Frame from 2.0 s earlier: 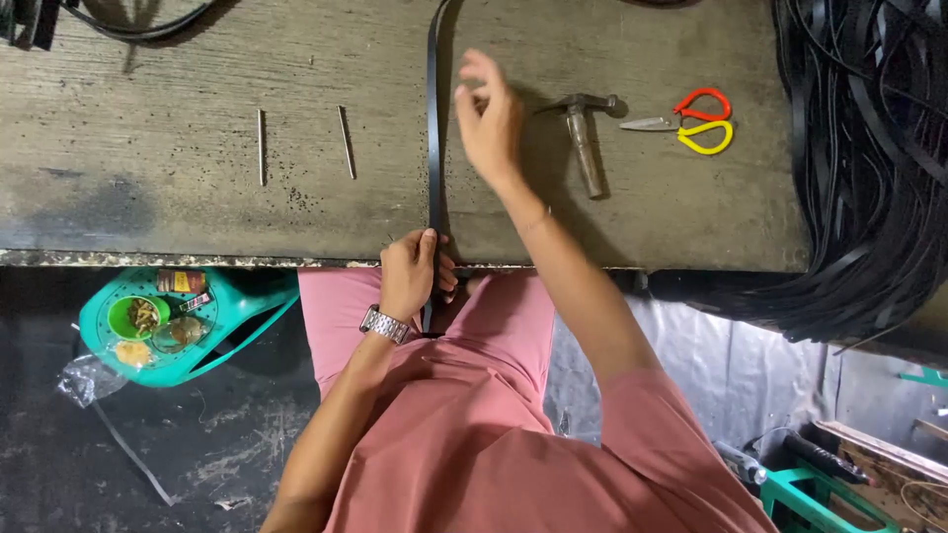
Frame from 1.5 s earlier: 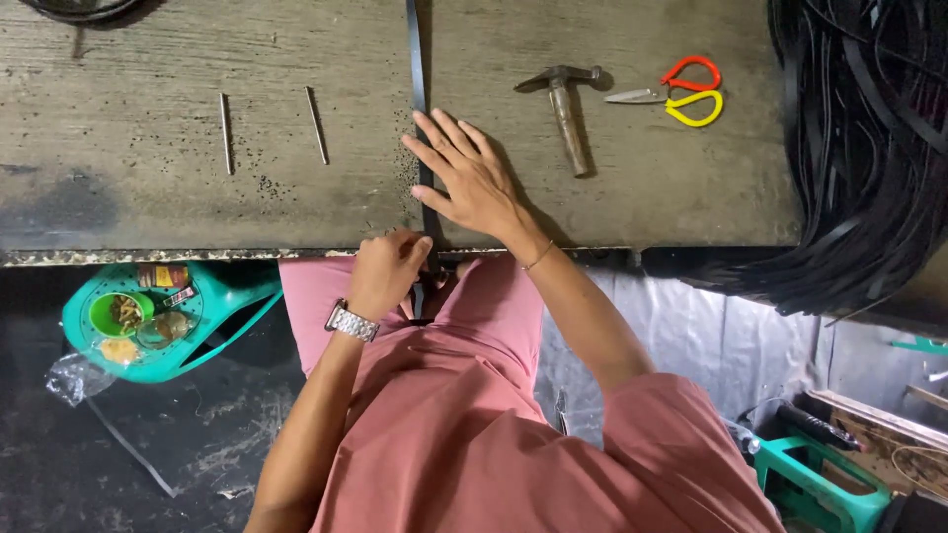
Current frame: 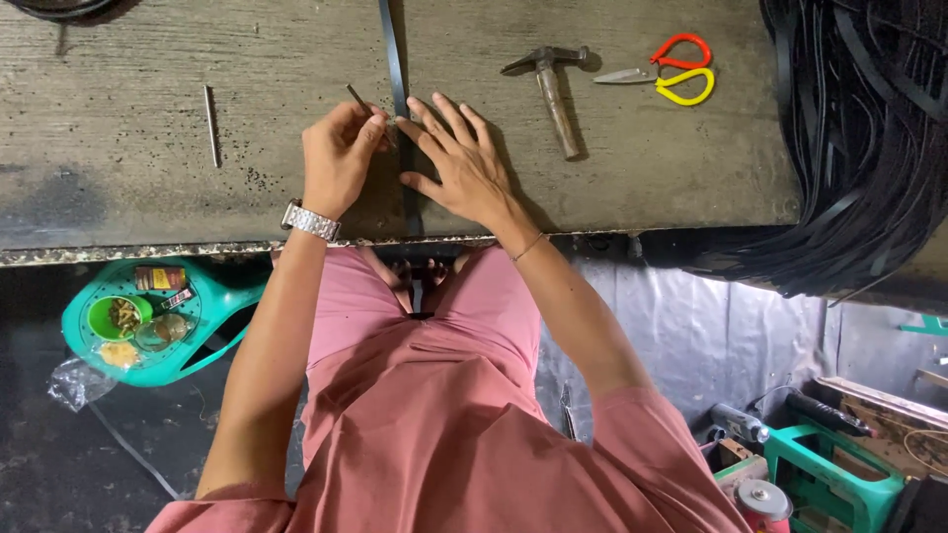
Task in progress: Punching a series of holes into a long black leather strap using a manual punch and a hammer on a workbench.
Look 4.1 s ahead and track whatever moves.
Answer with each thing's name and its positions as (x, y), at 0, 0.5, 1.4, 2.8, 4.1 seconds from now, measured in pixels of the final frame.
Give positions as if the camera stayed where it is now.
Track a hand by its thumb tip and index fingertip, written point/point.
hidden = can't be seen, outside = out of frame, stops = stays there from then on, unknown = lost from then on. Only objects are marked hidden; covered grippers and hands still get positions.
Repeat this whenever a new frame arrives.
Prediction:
thin metal hole punch: (369, 111) (378, 131) (386, 131) (389, 128) (390, 124)
left hand: (382, 116)/(383, 125) (391, 139)/(397, 141) (394, 141)/(398, 147) stops

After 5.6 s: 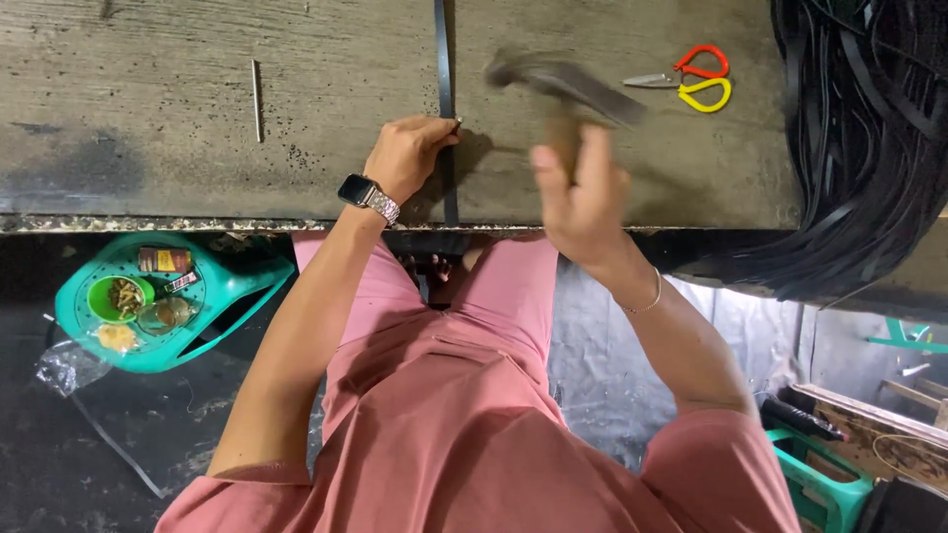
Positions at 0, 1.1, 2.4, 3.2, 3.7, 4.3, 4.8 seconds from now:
thin metal hole punch: (452, 127) (457, 130) (438, 100) (446, 115) (447, 124) (453, 138) (456, 137)
hammer with wooden handle: (563, 116) (586, 99) (581, 107) (581, 107) (581, 107) (558, 113) (627, 175)
left hand: (454, 132)/(454, 133) (461, 138)/(460, 125) (446, 101)/(437, 99) (451, 118)/(453, 119) (449, 125)/(453, 131) (452, 135)/(458, 141) (458, 140)/(459, 143)
right hand: (548, 147)/(565, 141) (571, 124)/(597, 93) (445, 188)/(451, 124) (443, 190)/(452, 125) (442, 192)/(458, 117) (540, 156)/(553, 146) (530, 167)/(537, 191)

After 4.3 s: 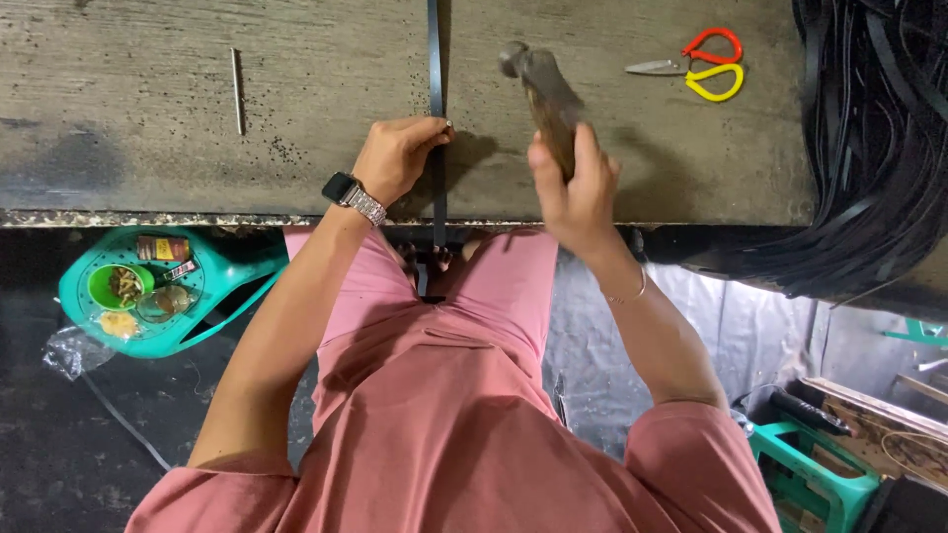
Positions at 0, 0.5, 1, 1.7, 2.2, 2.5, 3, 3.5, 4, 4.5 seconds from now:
thin metal hole punch: (444, 132) (447, 131) (450, 132) (436, 126) (415, 88) (426, 88) (430, 93) (445, 111) stops
hammer with wooden handle: (550, 110) (618, 179) (510, 142) (578, 95) (578, 95) (578, 95) (578, 95) (579, 86) (517, 105) (569, 81)
left hand: (444, 128)/(450, 135) (450, 133)/(451, 136) (449, 133)/(452, 138) (450, 119)/(449, 131) (427, 93)/(426, 100) (438, 93)/(438, 102) (431, 101)/(436, 112) (445, 112)/(449, 115) stops
right hand: (530, 154)/(546, 144) (517, 168)/(526, 193) (508, 177)/(519, 194) (440, 150)/(446, 131) (440, 157)/(444, 105) (437, 156)/(445, 105) (438, 154)/(443, 99) (575, 110)/(590, 106) (515, 148)/(536, 151) (558, 114)/(587, 101)

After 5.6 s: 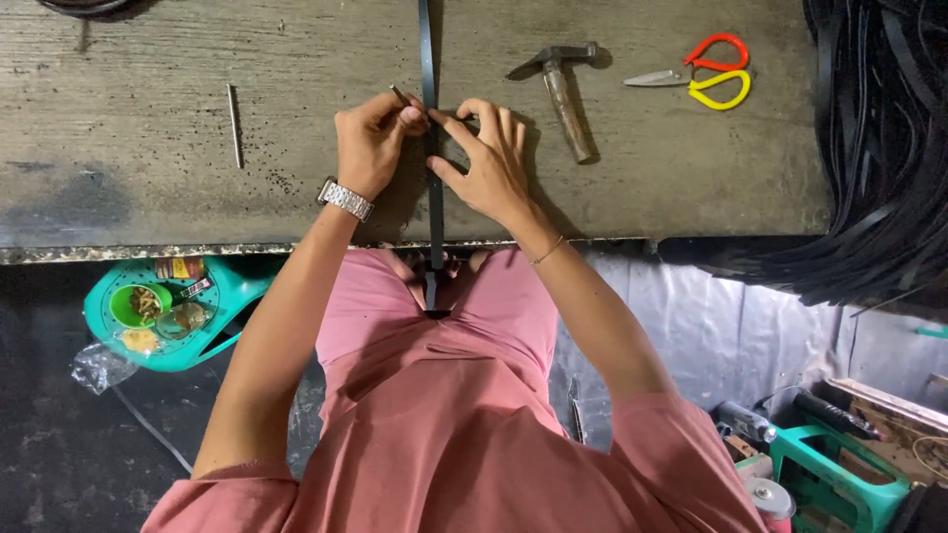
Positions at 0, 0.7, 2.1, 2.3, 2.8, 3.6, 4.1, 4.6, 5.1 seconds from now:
long black leather strap: (434, 136) (432, 138) (429, 110) (429, 110) (433, 125) stops
thin metal hole punch: (406, 101) (419, 103) (437, 120) (437, 122) (409, 95) (406, 78) (425, 93) (433, 98) (434, 100)
hammer with wooden handle: (563, 96) (563, 96) (548, 89) (576, 71) (545, 74) (545, 74) (543, 71) (508, 97) (488, 107)
left hand: (420, 105)/(419, 114) (418, 115)/(419, 124) (438, 126)/(436, 125) (442, 132)/(439, 125) (413, 97)/(419, 114) (414, 84)/(416, 98) (433, 104)/(429, 109) stops
right hand: (433, 160)/(434, 114) (433, 163)/(440, 112) (538, 134)/(558, 141) (568, 102)/(588, 94) (435, 143)/(442, 130) (431, 142)/(433, 94) (523, 104)/(558, 77) (489, 131)/(510, 132) (485, 144)/(511, 137)

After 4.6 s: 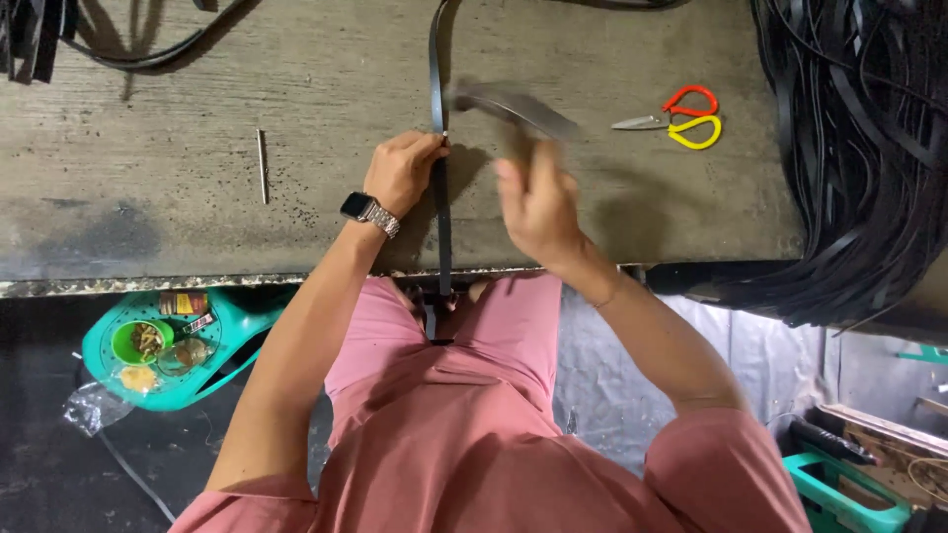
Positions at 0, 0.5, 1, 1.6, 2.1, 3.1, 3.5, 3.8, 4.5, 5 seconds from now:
long black leather strap: (441, 163) (441, 163) (441, 163) (438, 178) (443, 188) (444, 189) (441, 172) stops
thin metal hole punch: (443, 139) (443, 141) (444, 140) (392, 124) (422, 165) (434, 173) (441, 178) stops
hammer with wooden handle: (518, 136) (495, 146) (554, 124) (554, 124) (554, 124) (554, 124) (556, 115) (554, 175) (545, 172) (557, 148)
left hand: (445, 148)/(442, 147) (444, 147)/(442, 146) (445, 150)/(443, 146) (401, 127)/(408, 145) (432, 172)/(434, 176) (439, 182)/(435, 188) (440, 184)/(434, 193) (444, 185)/(437, 194) stops
right hand: (502, 165)/(519, 166) (493, 178)/(515, 172) (467, 158)/(464, 138) (437, 197)/(437, 165) (435, 233)/(442, 179) (446, 228)/(449, 177) (559, 138)/(572, 130) (533, 211)/(543, 204) (542, 220)/(556, 236) (548, 185)/(567, 184)

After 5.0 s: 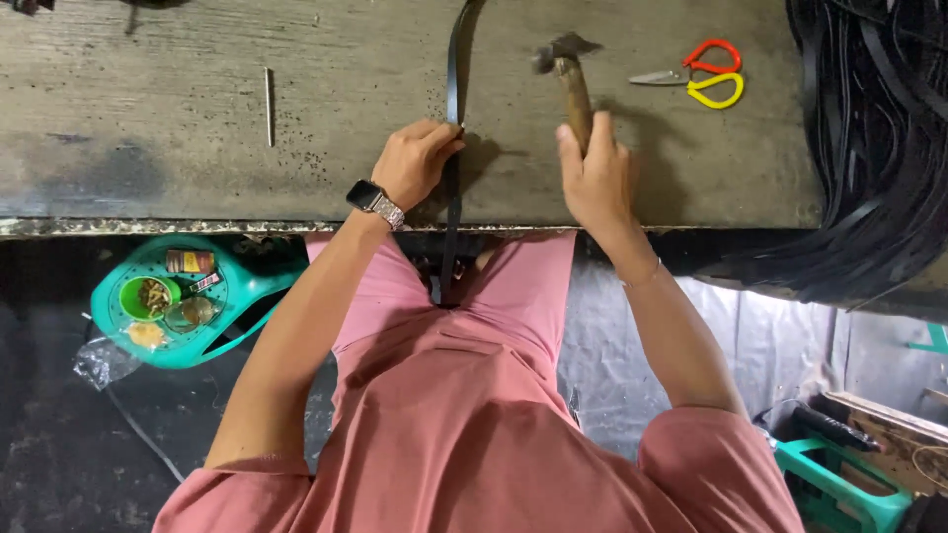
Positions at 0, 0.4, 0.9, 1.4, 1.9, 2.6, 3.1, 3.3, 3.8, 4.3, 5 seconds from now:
thin metal hole punch: (459, 132) (458, 142) (393, 78) (441, 93) (438, 92) (450, 108) (454, 114) (459, 115) (459, 114) (441, 119) (434, 78)
hammer with wooden handle: (576, 92) (563, 94) (563, 94) (563, 94) (563, 94) (562, 88) (498, 120) (574, 97) (595, 75) (582, 93) (582, 93)
left hand: (460, 139)/(454, 140) (462, 146)/(462, 138) (395, 75)/(405, 89) (443, 93)/(441, 105) (441, 92)/(442, 105) (447, 113)/(451, 122) (454, 115)/(451, 127) (458, 119)/(452, 128) (461, 124)/(458, 122) (441, 112)/(451, 119) (441, 82)/(440, 91)
right hand: (565, 131)/(585, 132) (469, 153)/(459, 120) (453, 153)/(456, 121) (453, 155)/(460, 108) (454, 153)/(459, 109) (560, 110)/(576, 97) (496, 151)/(516, 142) (555, 137)/(577, 114) (585, 96)/(610, 86) (456, 147)/(463, 126) (451, 145)/(456, 105)

